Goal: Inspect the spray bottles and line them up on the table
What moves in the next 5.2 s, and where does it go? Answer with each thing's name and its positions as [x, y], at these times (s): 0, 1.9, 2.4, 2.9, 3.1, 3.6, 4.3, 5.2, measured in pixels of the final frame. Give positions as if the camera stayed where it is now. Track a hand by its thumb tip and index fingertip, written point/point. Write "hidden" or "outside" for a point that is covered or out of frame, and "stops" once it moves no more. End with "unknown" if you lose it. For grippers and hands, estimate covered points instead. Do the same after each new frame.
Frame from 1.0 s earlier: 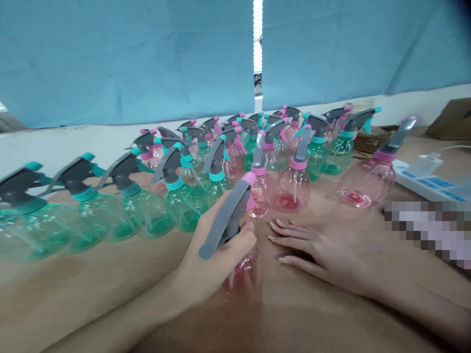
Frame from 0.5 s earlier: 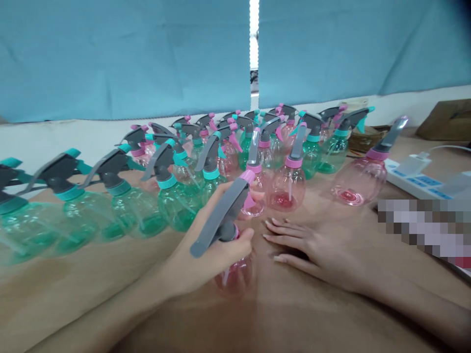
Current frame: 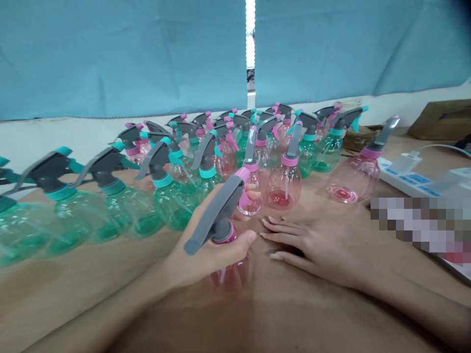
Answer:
left hand: [251, 228]/[256, 194] [234, 233]/[238, 221] unknown

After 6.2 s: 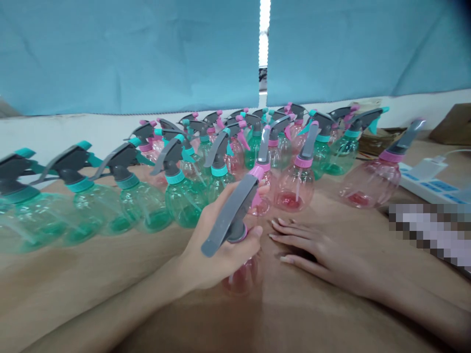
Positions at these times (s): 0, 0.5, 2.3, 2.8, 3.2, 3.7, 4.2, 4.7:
pink spray bottle with grey trigger head: [238, 243] [238, 243] hidden [248, 240] [306, 238] [376, 218] [355, 179] [343, 170]
right hand: [285, 261]/[270, 237] [285, 261]/[270, 238] [284, 261]/[270, 237] [281, 277]/[267, 231] unknown

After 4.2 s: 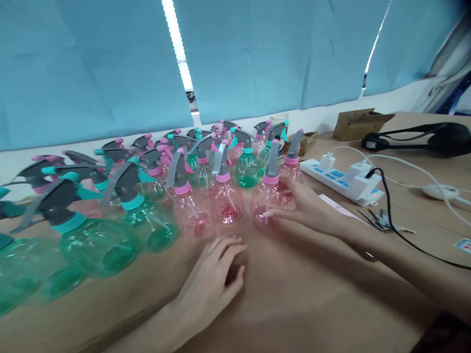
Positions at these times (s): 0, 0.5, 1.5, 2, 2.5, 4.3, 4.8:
pink spray bottle with grey trigger head: [269, 189] [262, 182] stops
pink spray bottle with grey trigger head: [291, 170] [291, 170] [291, 170] [291, 170] [291, 165] hidden outside
left hand: [234, 266]/[246, 252] [237, 267]/[250, 252] [235, 268]/[249, 254] [236, 260]/[247, 248] [241, 257]/[252, 247] unknown
right hand: [266, 211]/[269, 182] [256, 200]/[262, 173] [265, 193]/[269, 170] [291, 182]/[295, 165] [285, 185]/[288, 160] [213, 303]/[205, 259] [218, 303]/[207, 258]

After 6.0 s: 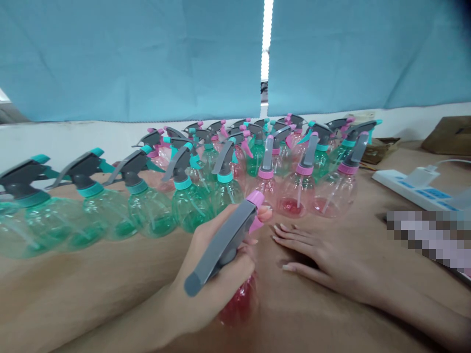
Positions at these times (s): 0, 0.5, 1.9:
left hand: [251, 251]/[270, 223] [252, 253]/[274, 216] [248, 251]/[263, 236]

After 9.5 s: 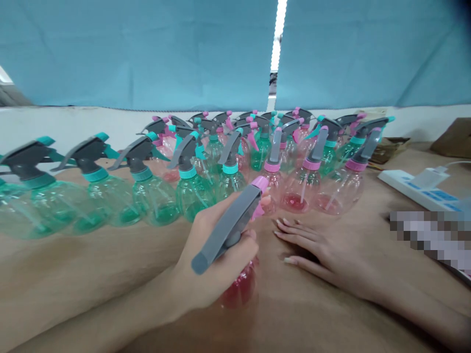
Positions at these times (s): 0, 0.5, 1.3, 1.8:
left hand: [251, 238]/[243, 236] [251, 237]/[239, 238] [251, 237]/[243, 234] [249, 239]/[254, 238]

